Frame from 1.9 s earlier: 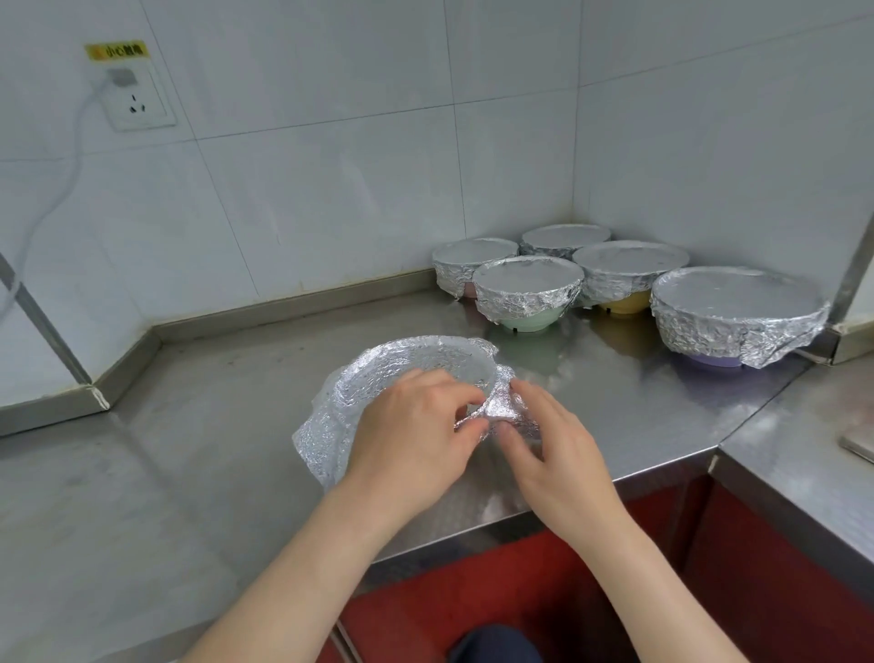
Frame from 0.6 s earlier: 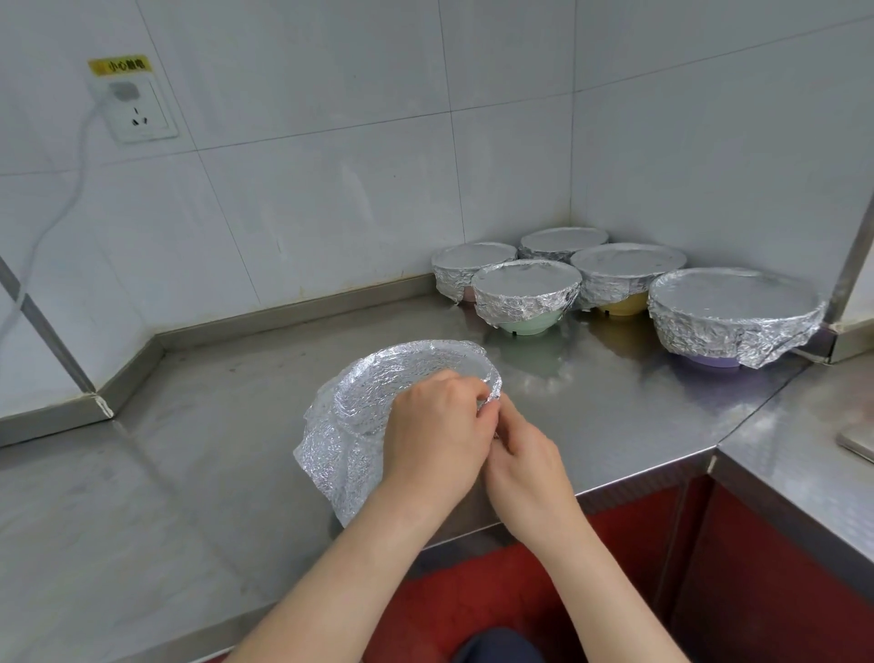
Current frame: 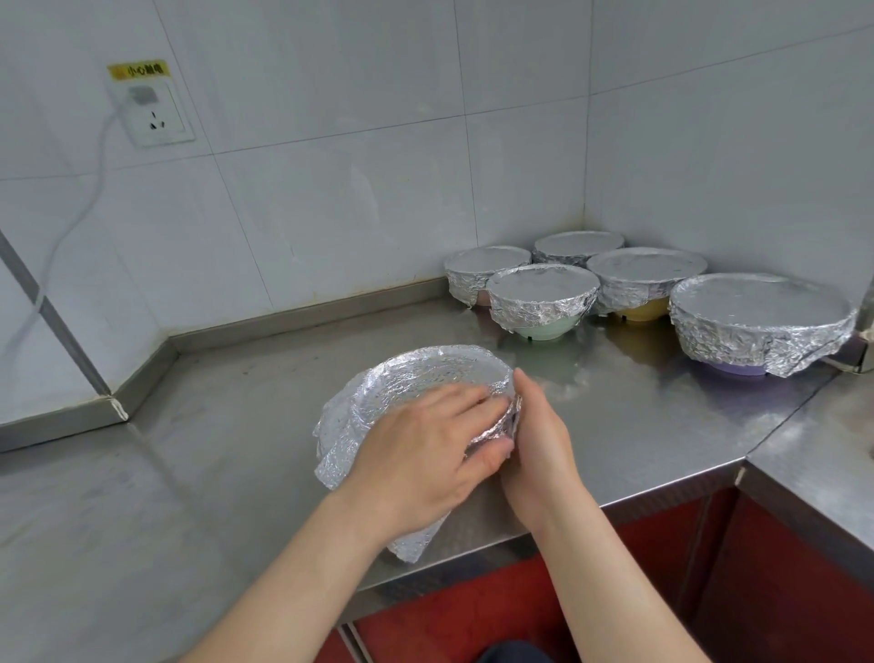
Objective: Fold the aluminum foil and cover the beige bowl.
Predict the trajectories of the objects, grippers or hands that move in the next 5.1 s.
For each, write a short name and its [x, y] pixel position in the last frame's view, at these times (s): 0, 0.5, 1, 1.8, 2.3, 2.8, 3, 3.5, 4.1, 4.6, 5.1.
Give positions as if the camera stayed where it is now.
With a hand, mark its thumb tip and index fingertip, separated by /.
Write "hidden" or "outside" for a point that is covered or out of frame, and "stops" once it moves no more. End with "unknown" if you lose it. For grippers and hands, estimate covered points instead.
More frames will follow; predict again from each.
foil-covered beige bowl: [421, 417] [437, 422] [436, 419] [448, 426] [453, 428] [451, 430] [451, 432] [451, 433] [447, 431] [435, 436] [431, 421]
left hand: [507, 438]/[507, 404] [423, 345]/[426, 324] [427, 352]/[426, 349] [407, 366]/[404, 347] [411, 369]/[407, 351] [436, 346]/[423, 358] [437, 349]/[442, 355] [451, 348]/[455, 340] [405, 387]/[414, 370] [428, 472]/[424, 466] [502, 432]/[499, 416]
right hand: [502, 370]/[485, 378] [505, 374]/[487, 374] [512, 375]/[512, 387] [505, 357]/[500, 375] [497, 356]/[509, 374] [486, 364]/[464, 363] [492, 362]/[467, 370] [487, 361]/[486, 372] [516, 381]/[497, 401] [513, 428]/[530, 387] [523, 449]/[531, 395]

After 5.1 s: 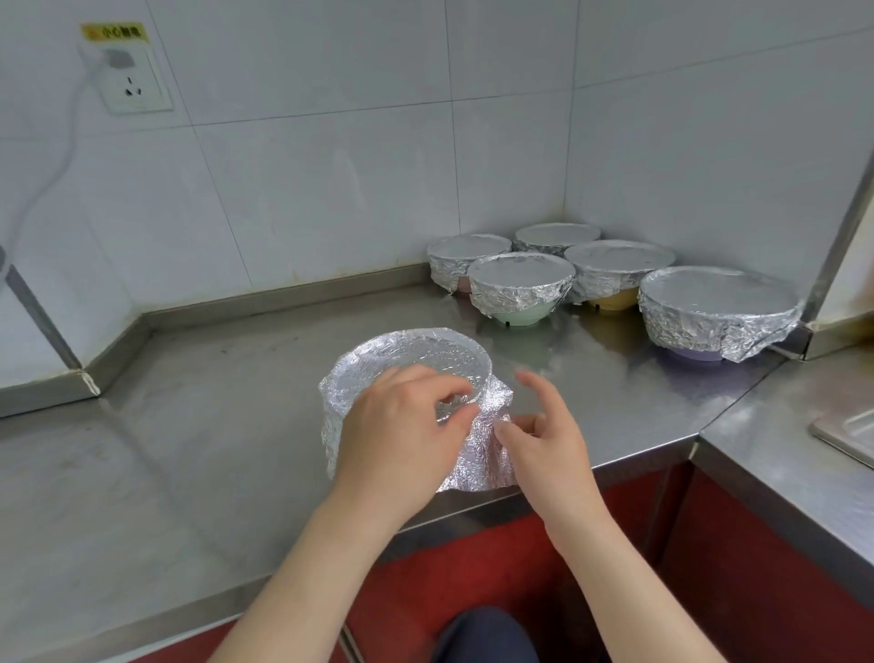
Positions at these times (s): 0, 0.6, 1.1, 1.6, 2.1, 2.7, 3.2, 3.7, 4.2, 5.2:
foil-covered beige bowl: [410, 394] [404, 388] [403, 385] [418, 392] [422, 401] [420, 405] [422, 405] [421, 407] [422, 413] [402, 391]
left hand: [477, 404]/[475, 389] [478, 396]/[482, 395] [476, 372]/[491, 378] [390, 333]/[393, 319] [371, 348]/[374, 372] [386, 332]/[391, 339] [386, 339]/[382, 357] [387, 324]/[367, 347] [408, 338]/[410, 342] [477, 415]/[487, 387]
right hand: [497, 422]/[506, 372] [489, 383]/[458, 369] [481, 382]/[474, 384] [471, 329]/[459, 348] [482, 342]/[472, 348] [470, 334]/[481, 347] [458, 331]/[462, 363] [443, 318]/[455, 336] [431, 338]/[445, 358] [493, 358]/[469, 397]

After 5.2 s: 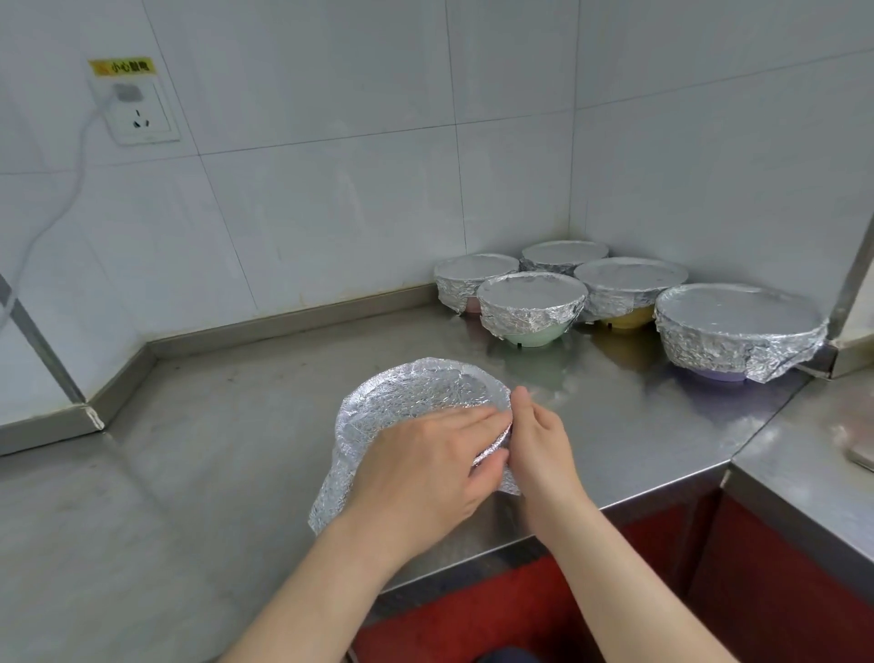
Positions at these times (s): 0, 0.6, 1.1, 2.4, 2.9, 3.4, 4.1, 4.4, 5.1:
foil-covered beige bowl: [421, 424] [421, 422] [424, 420] [428, 438] [430, 442] [435, 449] [431, 447] [430, 447] [420, 425]
left hand: [503, 451]/[510, 419] [506, 437]/[521, 414] [506, 434]/[522, 408] [410, 352]/[420, 347] [421, 360]/[420, 359] [424, 370]/[423, 375] [411, 368]/[411, 387] [421, 361]/[413, 386] [481, 421]/[474, 391]
right hand: [513, 386]/[489, 427] [496, 404]/[475, 394] [501, 376]/[476, 389] [497, 371]/[475, 385] [473, 361]/[479, 388] [455, 350]/[453, 353] [475, 367]/[481, 379] [461, 374]/[464, 380] [511, 412]/[490, 373]

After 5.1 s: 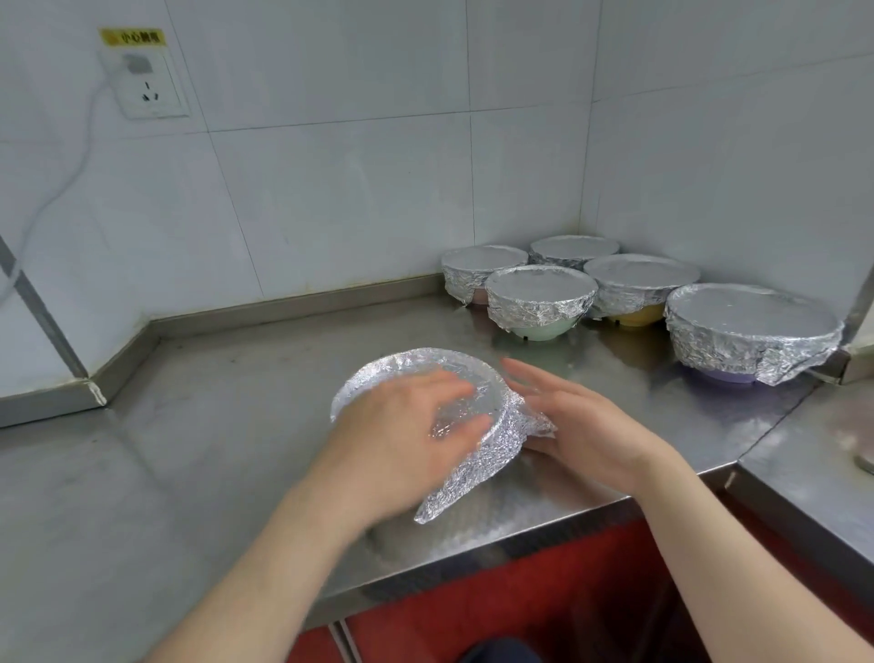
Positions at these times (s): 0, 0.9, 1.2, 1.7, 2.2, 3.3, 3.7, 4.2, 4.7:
foil-covered beige bowl: [426, 414] [417, 410] [431, 416] [426, 418] [422, 430] [420, 432] [428, 430] [414, 419] [418, 416]
left hand: [489, 412]/[482, 382] [502, 418]/[504, 414] [417, 355]/[423, 335] [386, 378]/[371, 358] [380, 368]/[397, 365] [360, 375]/[384, 373] [396, 381]/[417, 374] [496, 463]/[495, 441] [495, 454]/[498, 437]
right hand: [518, 405]/[497, 365] [502, 383]/[474, 405] [503, 366]/[494, 379] [484, 361]/[478, 361] [463, 357]/[467, 381] [475, 346]/[453, 364] [500, 410]/[473, 370] [504, 442]/[457, 383] [499, 394]/[463, 410]

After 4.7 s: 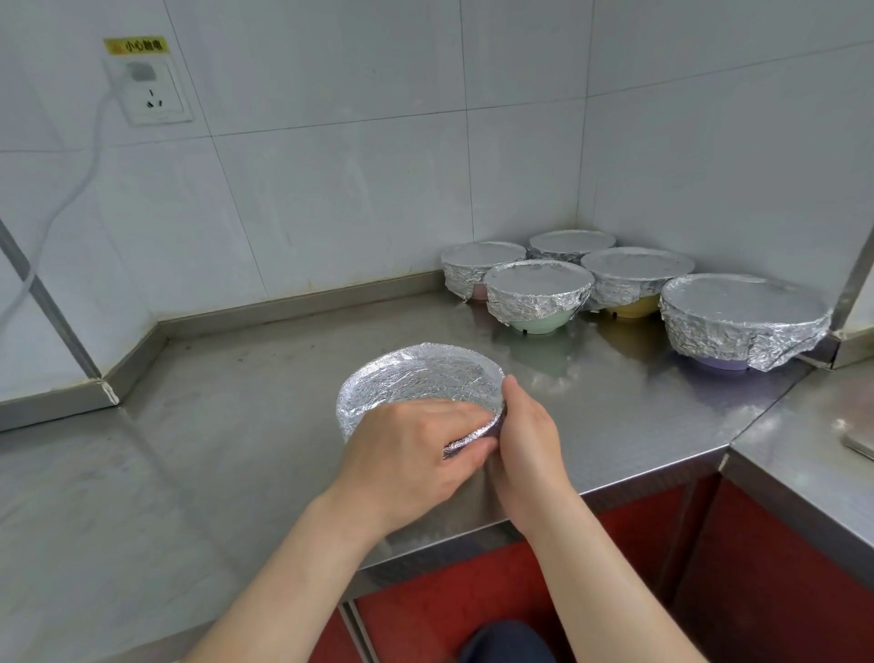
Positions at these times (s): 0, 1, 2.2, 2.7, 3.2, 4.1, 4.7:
foil-covered beige bowl: [421, 405] [457, 406] [480, 411] [476, 411] [475, 404] [475, 404] [478, 395]
left hand: [494, 438]/[497, 422] [380, 354]/[386, 340] [393, 366]/[396, 350] [403, 379]/[412, 353] [416, 372]/[420, 349] [478, 426]/[476, 410] [404, 369]/[407, 355]
right hand: [498, 382]/[464, 398] [568, 357]/[546, 357] [584, 372]/[550, 358] [551, 382]/[518, 385] [571, 362]/[560, 339] [516, 423]/[509, 398] [544, 369]/[531, 357]

